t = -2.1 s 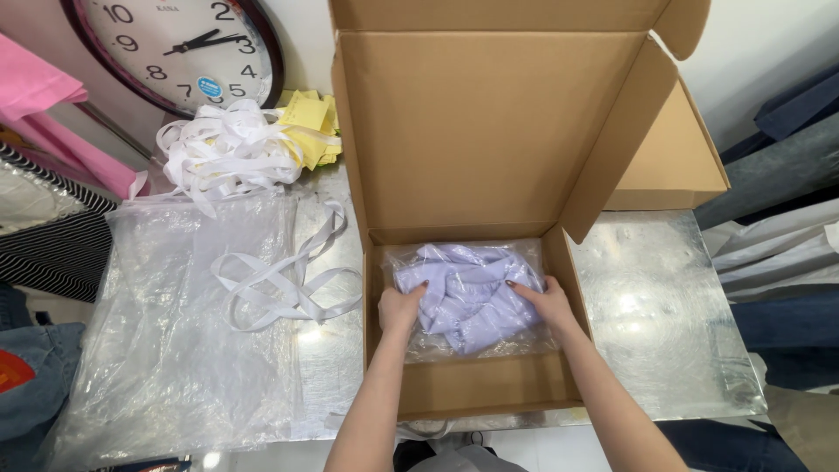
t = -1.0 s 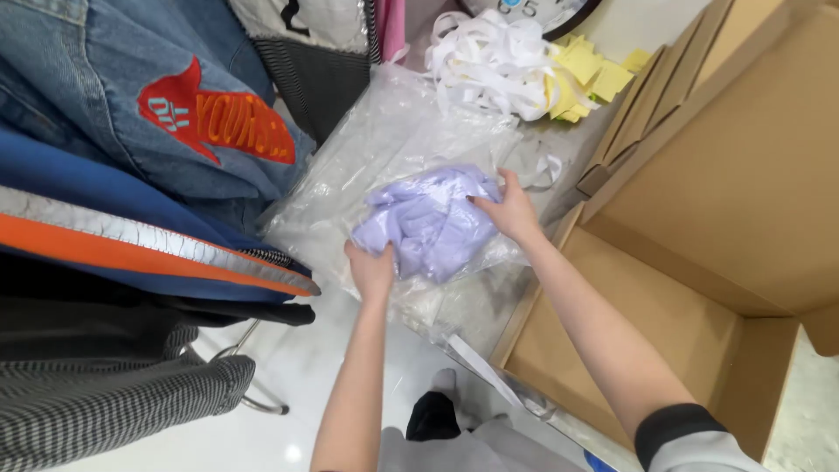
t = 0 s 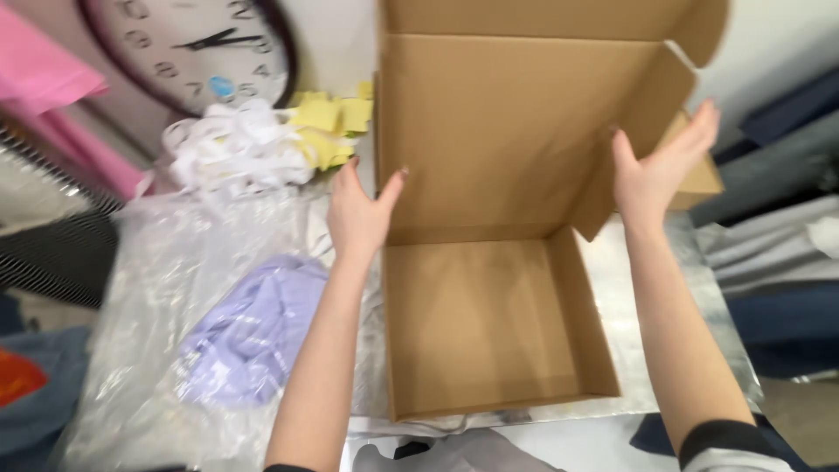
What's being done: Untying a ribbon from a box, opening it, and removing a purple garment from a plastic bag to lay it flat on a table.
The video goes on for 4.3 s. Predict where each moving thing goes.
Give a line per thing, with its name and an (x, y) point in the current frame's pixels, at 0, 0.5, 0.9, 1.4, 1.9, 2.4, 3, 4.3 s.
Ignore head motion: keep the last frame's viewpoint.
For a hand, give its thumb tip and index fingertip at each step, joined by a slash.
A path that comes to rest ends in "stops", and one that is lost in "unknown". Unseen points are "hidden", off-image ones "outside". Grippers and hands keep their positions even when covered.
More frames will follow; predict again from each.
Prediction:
brown cardboard box: (485, 243) (481, 241) (494, 282) (502, 308) (491, 300) (534, 302) (557, 264) (548, 259)
left hand: (399, 174)/(354, 160) (385, 211)/(380, 214) (392, 287)/(387, 266) (421, 415)/(394, 370) (408, 436)/(427, 375) (414, 410)/(423, 331) (406, 275)/(396, 306) (399, 240)/(385, 277)
right hand: (622, 131)/(708, 106) (635, 196)/(624, 209) (630, 288)/(641, 272) (660, 377)/(700, 328) (631, 401)/(613, 349) (772, 354)/(717, 297) (776, 241)/(760, 262) (773, 227)/(779, 246)

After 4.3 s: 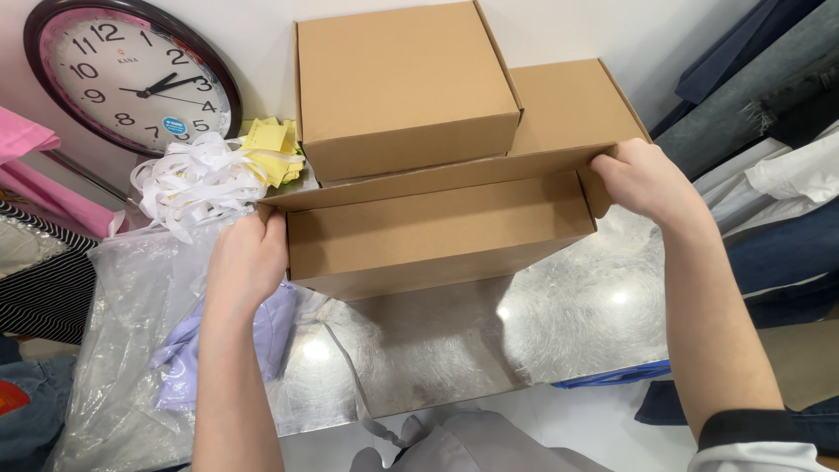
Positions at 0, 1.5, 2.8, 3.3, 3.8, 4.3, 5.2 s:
brown cardboard box: (439, 226) (441, 235) (444, 275) (445, 270) (445, 276) (486, 287) (420, 97)
left hand: (272, 218)/(269, 253) (304, 229)/(292, 196) (373, 350)/(342, 333) (417, 306)/(396, 278) (380, 342)/(350, 324) (362, 357)/(337, 322) (363, 188)/(337, 152)
right hand: (608, 164)/(618, 181) (605, 174)/(576, 155) (556, 326)/(573, 282) (462, 289)/(473, 255) (521, 308)/(541, 286) (631, 305)/(624, 272) (530, 129)/(570, 92)

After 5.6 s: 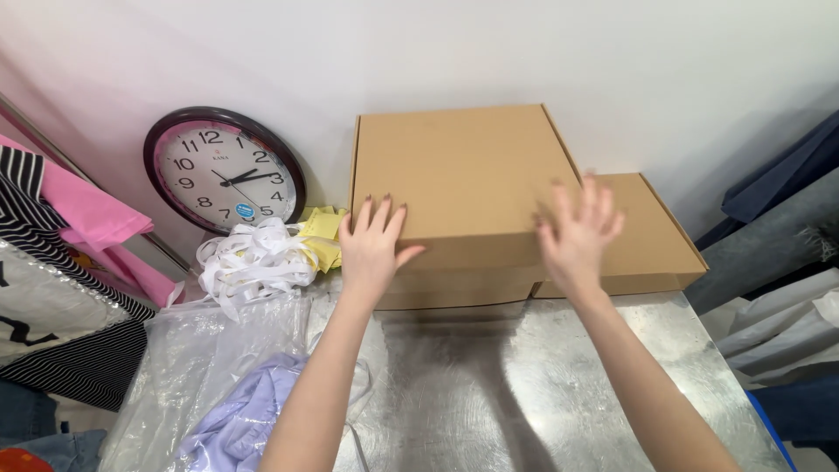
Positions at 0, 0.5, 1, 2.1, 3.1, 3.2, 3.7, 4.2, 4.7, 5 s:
brown cardboard box: (461, 184) (455, 166) (454, 217) stops
purple garment: (244, 420) (244, 420) (244, 420) (246, 449) (231, 391) (241, 413) (290, 432) (371, 429) (393, 435) (393, 435)
clear plastic bag: (246, 422) (246, 422) (246, 422) (253, 453) (257, 387) (255, 405) (330, 397) (423, 410) (445, 421) (445, 421)
left hand: (426, 248)/(405, 207) (418, 223)/(386, 176) outside outside (212, 436)/(207, 438) (222, 441)/(217, 436) (258, 453)/(258, 435) (338, 423)/(333, 422) (419, 430)/(389, 398) (420, 430)/(393, 401)
right hand: (540, 217)/(554, 184) (518, 204)/(537, 170) (386, 375)/(380, 352) (291, 414)/(303, 403) (354, 377)/(379, 351) (369, 389)/(402, 360) (432, 377)/(428, 374) (521, 393)/(519, 394) (529, 418)/(541, 389) (528, 417)/(534, 396)

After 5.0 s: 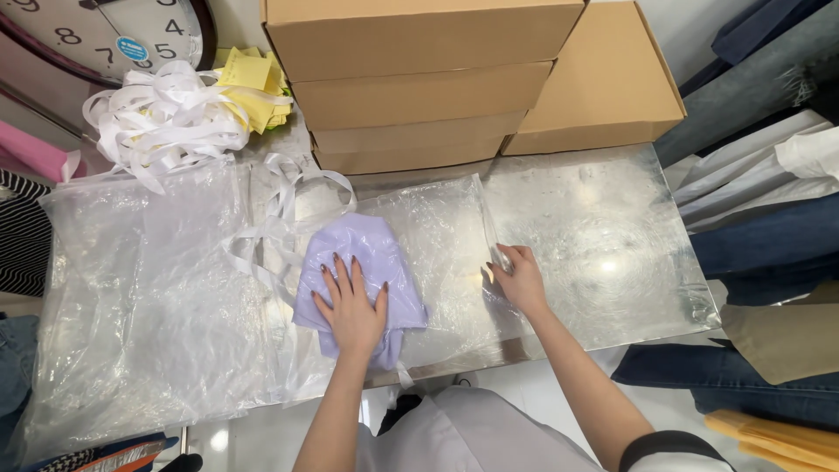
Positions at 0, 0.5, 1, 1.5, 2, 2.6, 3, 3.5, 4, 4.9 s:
purple garment: (359, 286) (359, 286) (359, 286) (359, 286) (351, 301) (466, 286) (529, 282) (613, 254) stops
clear plastic bag: (409, 275) (407, 272) (402, 281) (408, 299) (406, 301) (418, 294) (432, 285) (427, 284) (413, 288) (416, 302)
left hand: (384, 286)/(354, 261) (455, 257)/(430, 261) (459, 264)/(457, 270) (353, 267)/(352, 267) (317, 297)/(293, 282) (348, 288)/(317, 267) (386, 276)/(364, 253) (388, 276)/(365, 253) (383, 282)/(363, 258) (299, 306)/(297, 314)
right hand: (490, 268)/(497, 249) (478, 275)/(479, 273) (464, 263)/(447, 260) (386, 269)/(395, 258) (348, 286)/(368, 271) (483, 270)/(491, 256) (548, 261)/(555, 254) (640, 241)/(687, 244) (449, 290)/(459, 255) (509, 266)/(514, 264)

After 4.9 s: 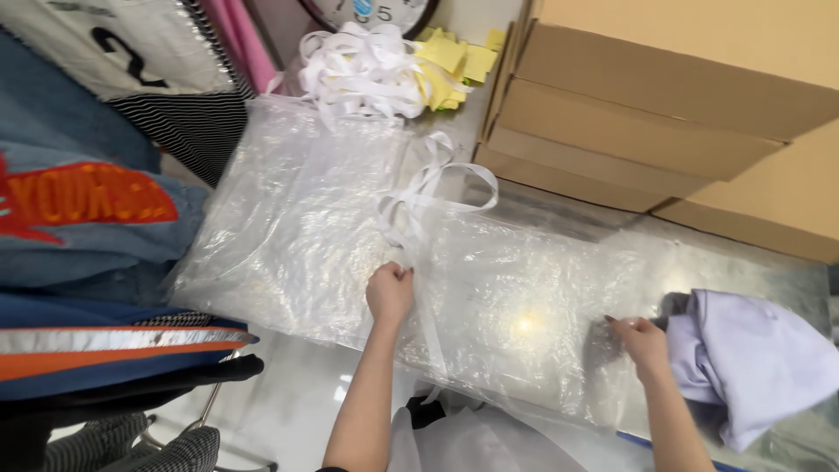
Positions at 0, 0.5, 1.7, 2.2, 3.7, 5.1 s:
clear plastic bag: (511, 319) (458, 257) (301, 222) stops
white ribbon: (426, 199) (426, 199) (453, 234) (455, 242) (594, 244) (576, 264)
left hand: (411, 274)/(405, 281) (326, 288)/(323, 306) (305, 288)/(252, 281) (374, 273)/(344, 253) (568, 381)/(570, 365) (542, 250)/(548, 267)
right hand: (615, 325)/(619, 326) (560, 216)/(559, 207) (432, 252)/(427, 229) (460, 243)/(445, 231) (621, 222)/(617, 261) (551, 326)/(550, 288)

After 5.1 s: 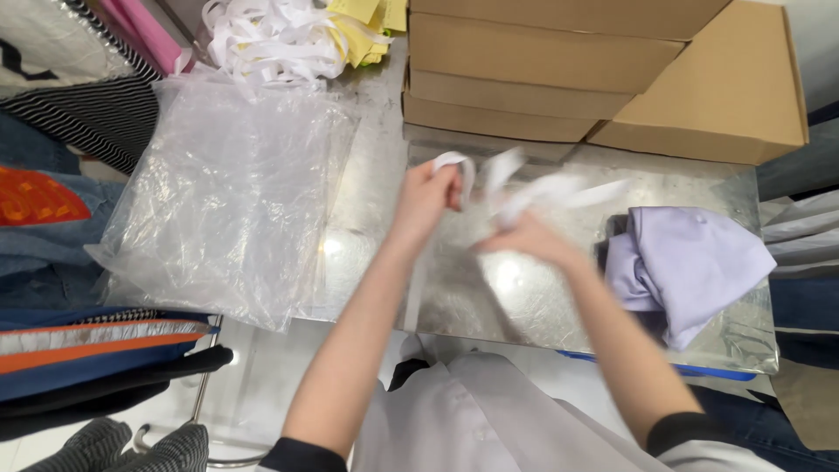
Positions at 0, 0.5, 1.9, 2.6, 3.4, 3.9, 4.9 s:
purple garment: (684, 269) (684, 269) (684, 269) (684, 269) (684, 269) (673, 269) (540, 231)
white ribbon: (511, 194) (573, 133) (520, 162) (410, 213) (304, 50) stops
left hand: (456, 176)/(464, 192) (498, 272)/(481, 237) (422, 189)/(438, 191) (386, 188)/(384, 180) (363, 80)/(341, 72) (503, 233)/(495, 201) (520, 261)/(506, 214)
right hand: (484, 254)/(483, 219) (552, 133)/(539, 149) (503, 182)/(507, 162) (438, 210)/(427, 187) (521, 207)/(519, 205) (679, 241)/(740, 247) (590, 240)/(595, 249)

